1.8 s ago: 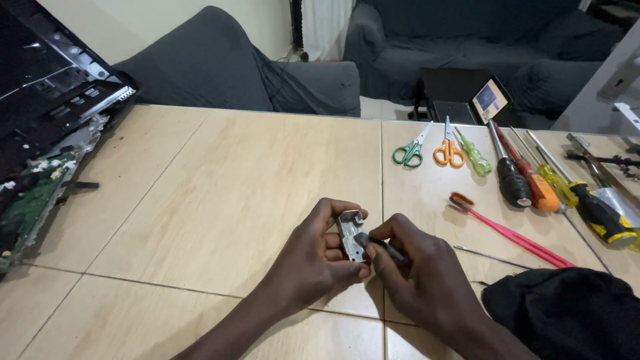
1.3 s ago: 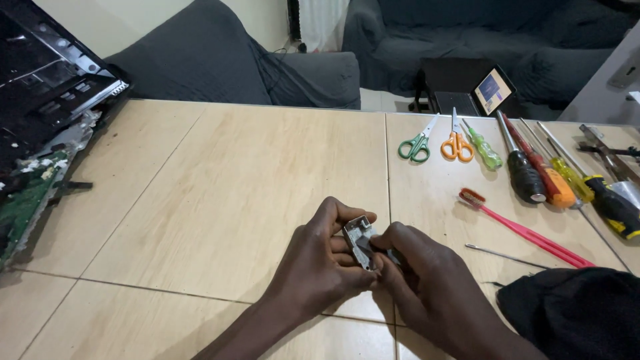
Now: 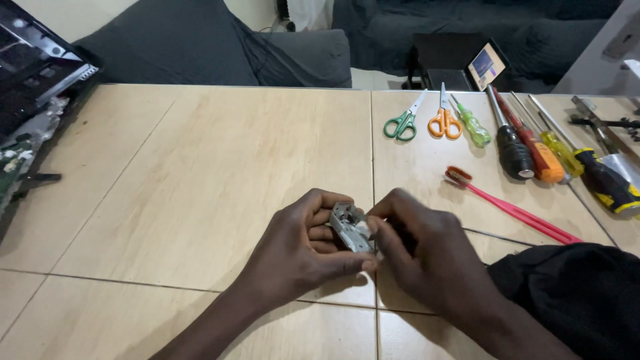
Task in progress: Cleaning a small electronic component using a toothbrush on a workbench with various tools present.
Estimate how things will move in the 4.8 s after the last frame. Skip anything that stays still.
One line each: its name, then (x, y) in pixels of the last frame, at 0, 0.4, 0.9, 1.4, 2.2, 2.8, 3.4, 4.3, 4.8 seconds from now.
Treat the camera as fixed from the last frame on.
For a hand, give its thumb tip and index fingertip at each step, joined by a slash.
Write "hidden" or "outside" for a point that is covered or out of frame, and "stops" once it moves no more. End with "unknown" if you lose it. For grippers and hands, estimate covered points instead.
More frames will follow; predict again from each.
small silver metal bracket: (350, 228) (348, 224) (344, 231) (343, 235) (339, 235) (334, 239) (333, 244) (344, 250) (351, 257)
flat dark metal strip: (368, 230) (376, 201) (366, 221) (365, 228) (360, 226) (353, 231) (348, 236) (363, 245) (366, 243)
left hand: (373, 270)/(354, 210) (350, 240)/(345, 202) (333, 215)/(361, 206) (339, 214)/(359, 217) (333, 204)/(353, 216) (330, 193)/(344, 229) (338, 198)/(341, 238) (350, 223)/(343, 238) (357, 234)/(352, 236)
right hand: (373, 226)/(376, 227) (383, 205)/(383, 211) (374, 220)/(368, 218) (374, 234)/(368, 231) (372, 229)/(369, 233) (367, 237)/(365, 237) (372, 246)/(361, 241) (370, 244)/(372, 256) (372, 243)/(373, 253)

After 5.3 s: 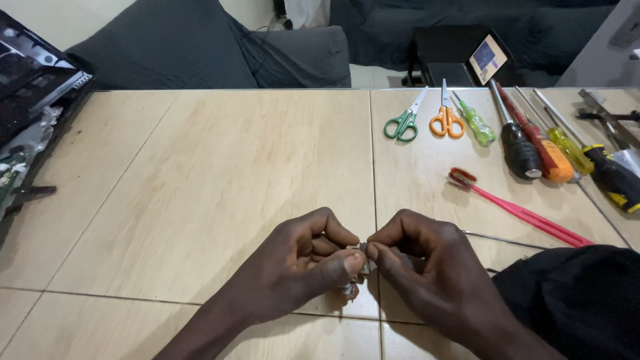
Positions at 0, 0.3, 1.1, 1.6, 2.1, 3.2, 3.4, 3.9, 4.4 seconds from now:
small silver metal bracket: (358, 274) (359, 276) (358, 279) (361, 277) (365, 278) (355, 252) (356, 253) (361, 261) (353, 258)
flat dark metal strip: (364, 249) (365, 249) (371, 253) (372, 251) (371, 253) (372, 243) (368, 239) (368, 236) (380, 220)
left hand: (358, 261)/(355, 257) (358, 264)/(357, 260) (362, 258)/(352, 263) (361, 258)/(351, 264) (365, 266)/(360, 265) (350, 249)/(365, 235) (353, 251)/(367, 237) (363, 256)/(374, 245) (346, 246)/(368, 247)
right hand: (371, 248)/(371, 258) (369, 248)/(370, 257) (380, 250)/(379, 260) (380, 249)/(379, 259) (378, 252)/(375, 258) (375, 239)/(388, 257) (372, 238)/(389, 255) (370, 235)/(387, 251) (384, 220)/(395, 235)

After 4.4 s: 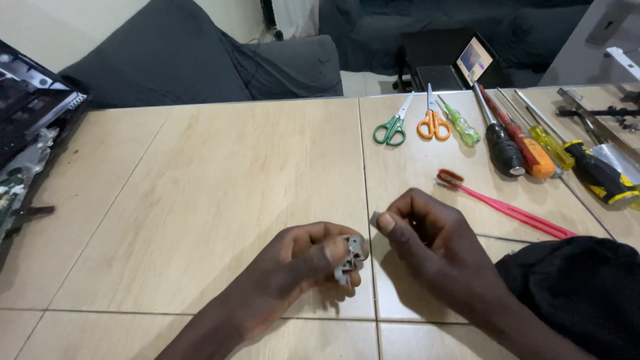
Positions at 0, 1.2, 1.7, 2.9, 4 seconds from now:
right hand: (380, 220)/(391, 235) (357, 259)/(367, 269) (363, 259)/(366, 267) (358, 257)/(365, 269) (353, 262)/(364, 274)

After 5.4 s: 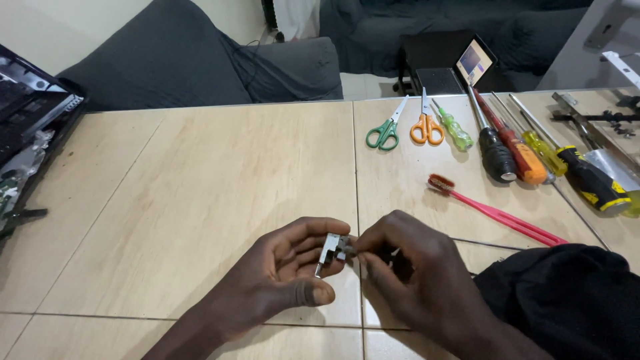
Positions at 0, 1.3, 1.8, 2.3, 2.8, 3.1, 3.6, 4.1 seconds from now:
small silver metal bracket: (332, 251) (261, 266) (258, 249) (294, 222) (302, 220) (306, 219) (302, 208) (312, 210)
flat dark metal strip: (350, 250) (344, 257) (335, 219) (304, 239) (314, 242) (314, 237) (333, 230) (318, 235)
left hand: (332, 293)/(349, 233) (250, 200)/(276, 249) (254, 200)/(260, 221) (246, 162)/(265, 195) (251, 168)/(276, 198) (254, 167)/(281, 197) (255, 169)/(291, 193) (257, 166)/(297, 186)
right hand: (361, 257)/(354, 252) (348, 262)/(358, 256) (335, 222)/(342, 221) (302, 243)/(313, 242) (312, 245)/(324, 245) (314, 239)/(326, 241) (338, 236)/(346, 239) (322, 239)/(337, 241)

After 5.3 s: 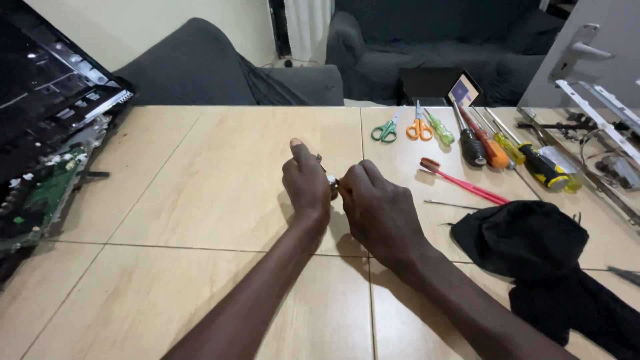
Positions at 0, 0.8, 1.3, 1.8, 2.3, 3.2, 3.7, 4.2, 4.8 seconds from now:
small silver metal bracket: (331, 182) (314, 180) (326, 182) (327, 175) (328, 177) (323, 177) (330, 180) (327, 176) (329, 181)
flat dark metal strip: hidden (363, 168) (344, 180) (339, 185) (336, 188) (333, 190) (355, 204) (344, 178) (337, 183)
left hand: (300, 140)/(330, 166) (300, 134)/(310, 165) (301, 137)/(322, 170) (300, 135)/(319, 169) (303, 137)/(321, 171) (296, 143)/(319, 165) (299, 145)/(327, 166) stops
right hand: (343, 186)/(349, 192) (360, 147)/(355, 155) (344, 183)/(347, 181) (341, 188)/(344, 196) (341, 191)/(343, 198) (326, 195)/(328, 209) (345, 179)/(342, 191) (342, 183)/(346, 190) (335, 181)/(337, 189)

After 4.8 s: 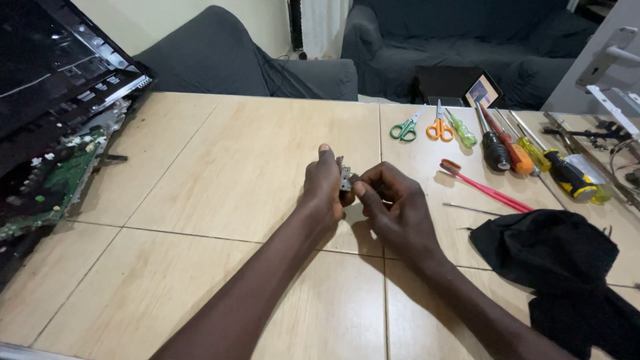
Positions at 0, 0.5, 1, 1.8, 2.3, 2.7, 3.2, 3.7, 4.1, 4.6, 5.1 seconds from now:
flat dark metal strip: (355, 181) (367, 170) (357, 185) (366, 211) (361, 186) (357, 191) (365, 209) (366, 219) (370, 213) (373, 187) (356, 181)
left hand: (320, 147)/(339, 167) (324, 140)/(342, 162) (326, 135)/(345, 164) (326, 140)/(347, 171) (322, 139)/(343, 167) (323, 140)/(345, 170) (321, 141)/(343, 170) (324, 140)/(343, 173) (321, 138)/(344, 169) (318, 137)/(333, 161) (327, 142)/(341, 167)
right hand: (353, 179)/(355, 187) (366, 173)/(366, 184) (358, 189)/(360, 197) (351, 197)/(356, 207) (360, 189)/(362, 200) (353, 195)/(357, 204) (356, 190)/(359, 201) (349, 197)/(352, 207) (362, 184)/(358, 193) (369, 172)/(367, 178) (354, 181)/(359, 190)

